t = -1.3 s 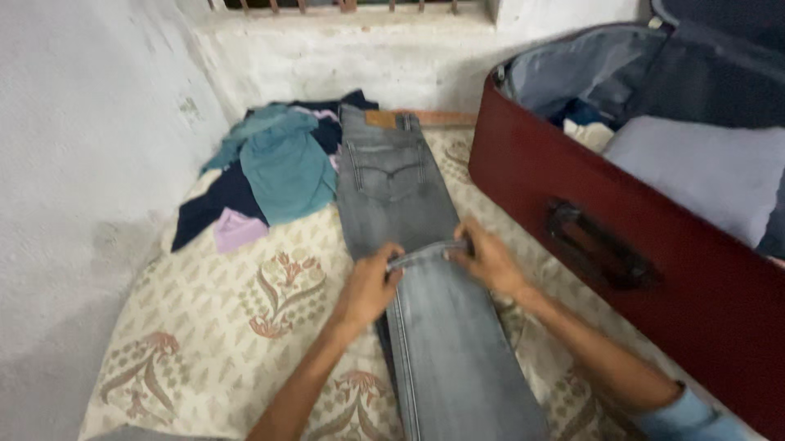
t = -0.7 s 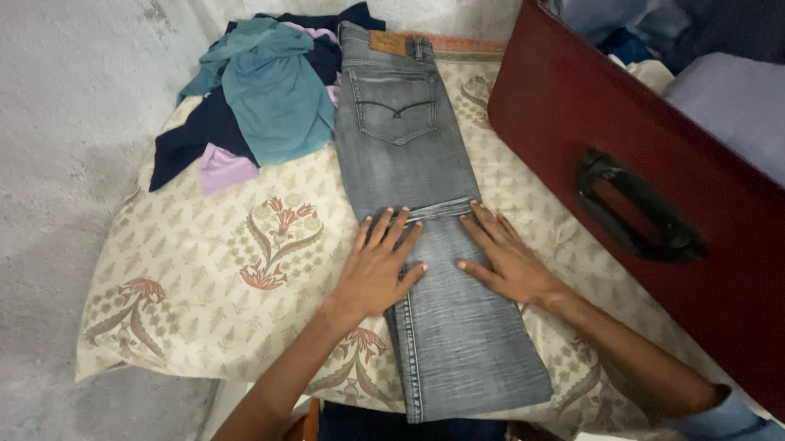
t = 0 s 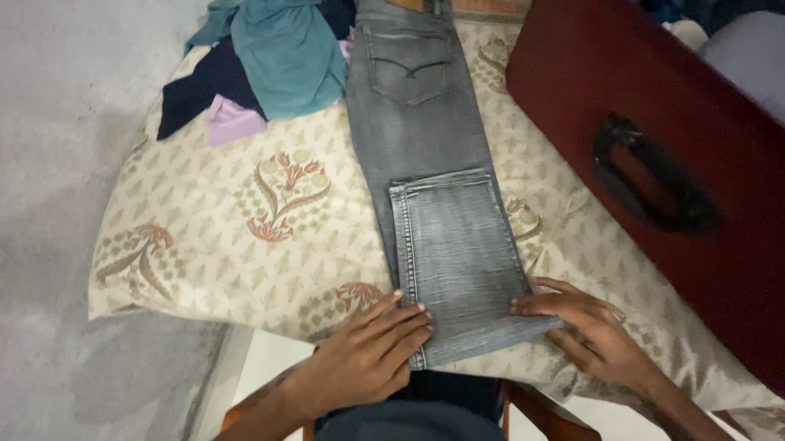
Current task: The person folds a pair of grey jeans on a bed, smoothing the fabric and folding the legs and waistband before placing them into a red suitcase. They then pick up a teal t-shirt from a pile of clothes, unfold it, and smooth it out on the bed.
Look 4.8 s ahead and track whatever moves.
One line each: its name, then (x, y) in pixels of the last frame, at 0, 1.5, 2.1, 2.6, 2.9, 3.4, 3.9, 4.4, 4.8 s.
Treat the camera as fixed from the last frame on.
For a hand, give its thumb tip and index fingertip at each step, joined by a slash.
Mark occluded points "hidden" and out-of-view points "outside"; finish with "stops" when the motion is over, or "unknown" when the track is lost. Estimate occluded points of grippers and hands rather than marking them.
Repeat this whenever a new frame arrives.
grey jeans: (435, 184) (429, 181) (428, 181) (429, 184) (429, 189) (435, 239) (435, 254) (430, 246) (433, 247)
left hand: (408, 364)/(427, 330) (412, 261)/(378, 210) (449, 282)/(444, 230) (414, 339)/(423, 285) (400, 336)/(422, 307) (390, 368)/(394, 345) (376, 262)/(371, 230) (392, 293)/(335, 229) (407, 297)/(390, 232)
right hand: (542, 339)/(520, 318) (486, 253)/(504, 211) (455, 279)/(453, 228) (501, 335)/(484, 275) (518, 335)/(501, 292) (564, 360)/(552, 330) (519, 269)/(516, 248) (494, 295)/(501, 232) (473, 285)/(485, 229)

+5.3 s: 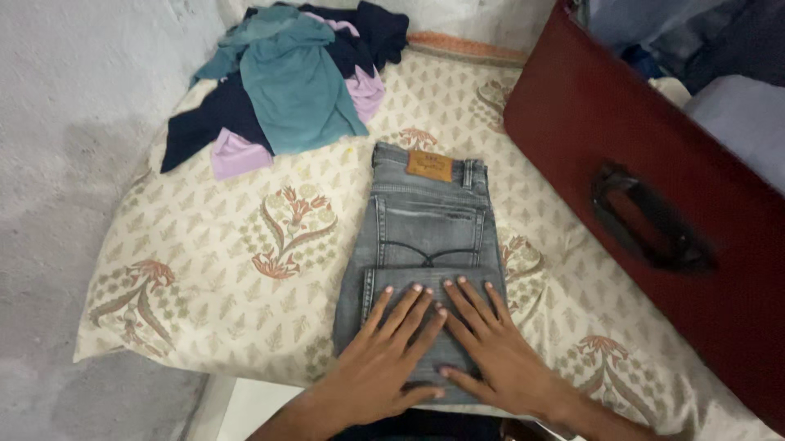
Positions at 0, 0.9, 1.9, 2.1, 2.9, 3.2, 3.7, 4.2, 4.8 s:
grey jeans: (427, 269) (440, 331) (427, 311) (430, 310) (429, 314) (433, 315) (432, 306) (481, 243) outside
left hand: (441, 398)/(438, 314) (368, 420)/(361, 374) (381, 241)/(373, 208) (383, 241)/(377, 214) (394, 277)/(375, 222) (379, 273)/(349, 241) (385, 291)/(364, 262) (418, 193)/(409, 193) outside
right hand: (444, 379)/(442, 310) (547, 413)/(549, 366) (494, 304)/(515, 267) (495, 302)/(526, 259) (477, 298)/(507, 245) (497, 291)/(515, 279) (497, 282)/(516, 269) (564, 194)/(566, 183) outside

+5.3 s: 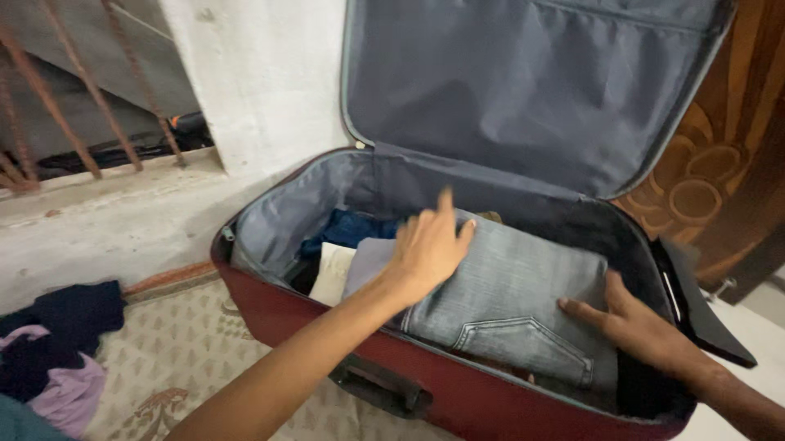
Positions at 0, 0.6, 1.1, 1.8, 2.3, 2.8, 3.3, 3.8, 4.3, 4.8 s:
grey jeans: (515, 300) (521, 306) (496, 290) hidden hidden hidden hidden hidden hidden hidden
teal t-shirt: (18, 423) (18, 423) (18, 423) (18, 423) (18, 423) (36, 429) outside outside outside outside
left hand: (474, 228)/(445, 197) (522, 276)/(520, 227) (335, 299)/(308, 218) outside outside outside outside outside outside outside
right hand: (562, 301)/(597, 274) (544, 319)/(558, 259) (319, 327)/(323, 226) outside outside (19, 398)/(7, 380) outside outside outside outside

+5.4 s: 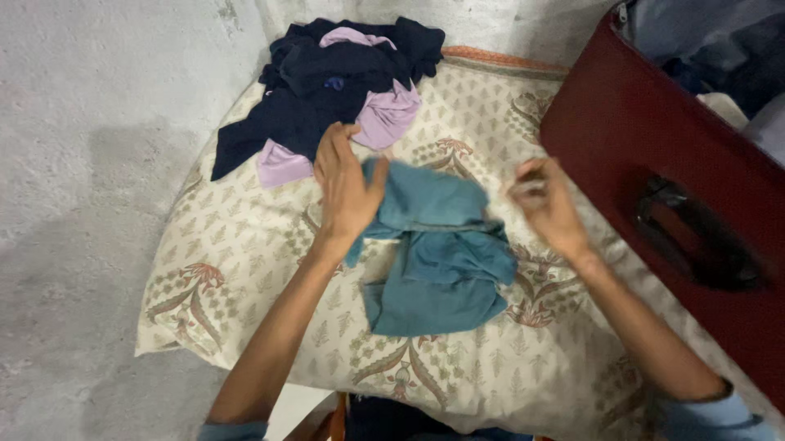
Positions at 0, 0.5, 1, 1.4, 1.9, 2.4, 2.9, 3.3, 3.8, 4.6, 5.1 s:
teal t-shirt: (432, 245) (438, 252) (457, 242) (446, 191) (431, 198) (435, 204) (437, 214) (441, 212) (432, 213) (459, 196) (447, 183)
left hand: (388, 165)/(363, 134) (395, 201)/(390, 189) (410, 212)/(418, 191) (400, 104)/(371, 48) (393, 234)/(407, 206) (384, 225)/(387, 215) (390, 229)/(409, 209) (361, 170)/(377, 166) (382, 239)/(411, 209) (389, 198)/(406, 187) (372, 130)/(362, 100)
right hand: (509, 193)/(517, 180) (491, 219)/(495, 216) (549, 196)/(546, 174) (513, 130)/(524, 89) (468, 217)/(460, 182) (532, 177)/(528, 177) (546, 182)/(550, 162) (548, 181)/(537, 175) (479, 218)/(462, 195) (541, 198)/(529, 189) (537, 157)/(534, 150)

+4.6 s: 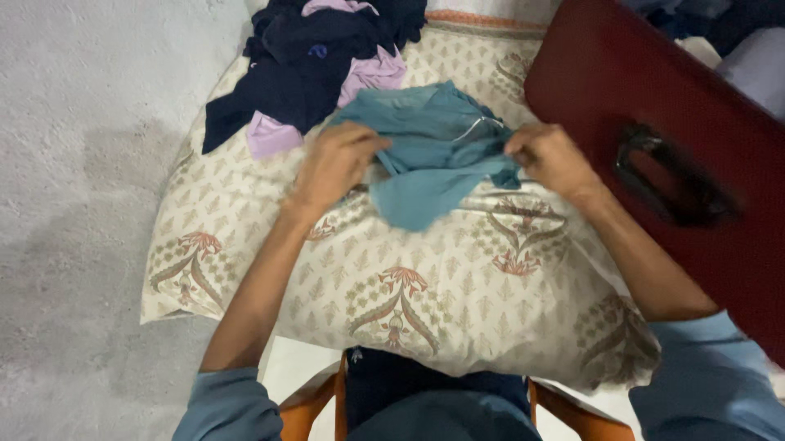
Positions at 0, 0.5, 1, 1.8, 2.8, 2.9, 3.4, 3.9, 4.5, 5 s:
teal t-shirt: (432, 147) (421, 138) (421, 134) (439, 130) (433, 222) (430, 223) (437, 203) (420, 168) (418, 179) (422, 193)
left hand: (368, 157)/(385, 146) (350, 90)/(337, 59) (395, 158)/(385, 132) (422, 153)/(437, 151) (324, 331)/(317, 305) (310, 329)/(299, 293) (343, 116)/(328, 94) (330, 63)/(324, 55) (341, 66)/(330, 56) (295, 120)/(262, 98)
right hand: (521, 155)/(508, 146) (516, 114)/(513, 108) (467, 155)/(466, 146) (558, 114)/(525, 135) (618, 301)/(612, 266) (622, 295)/(621, 260) (480, 102)/(490, 78) (479, 61)/(502, 53) (455, 86)/(479, 76) (450, 109)/(467, 75)

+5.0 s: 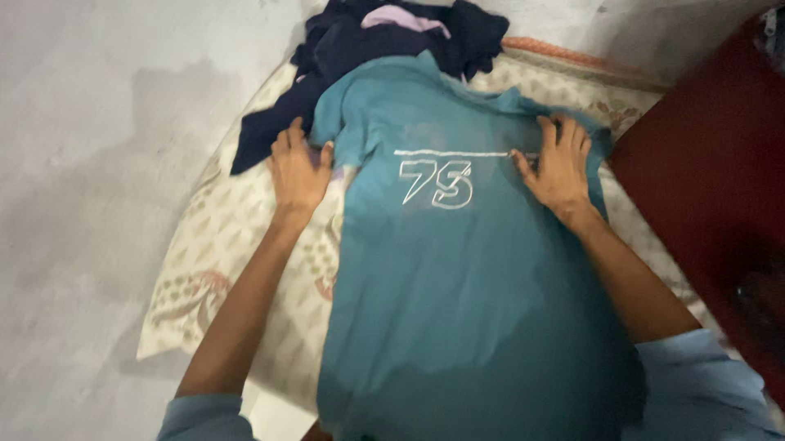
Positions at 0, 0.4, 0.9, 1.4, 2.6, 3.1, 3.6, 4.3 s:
teal t-shirt: (466, 251) (460, 247) (452, 212) (449, 193) (452, 227) (475, 249) stops
left hand: (331, 145)/(296, 115) (327, 135)/(315, 127) (287, 93)/(272, 73) (291, 100)/(279, 81) (379, 157)/(360, 112) (461, 195)/(442, 151) (456, 193)/(443, 170) (477, 200)/(466, 234)
right hand: (514, 153)/(542, 116) (452, 123)/(462, 85) (382, 74)/(383, 59) (430, 70)/(438, 55) (410, 165)/(418, 120) (503, 201)/(522, 158) (521, 203)/(539, 171) (587, 213)/(557, 249)

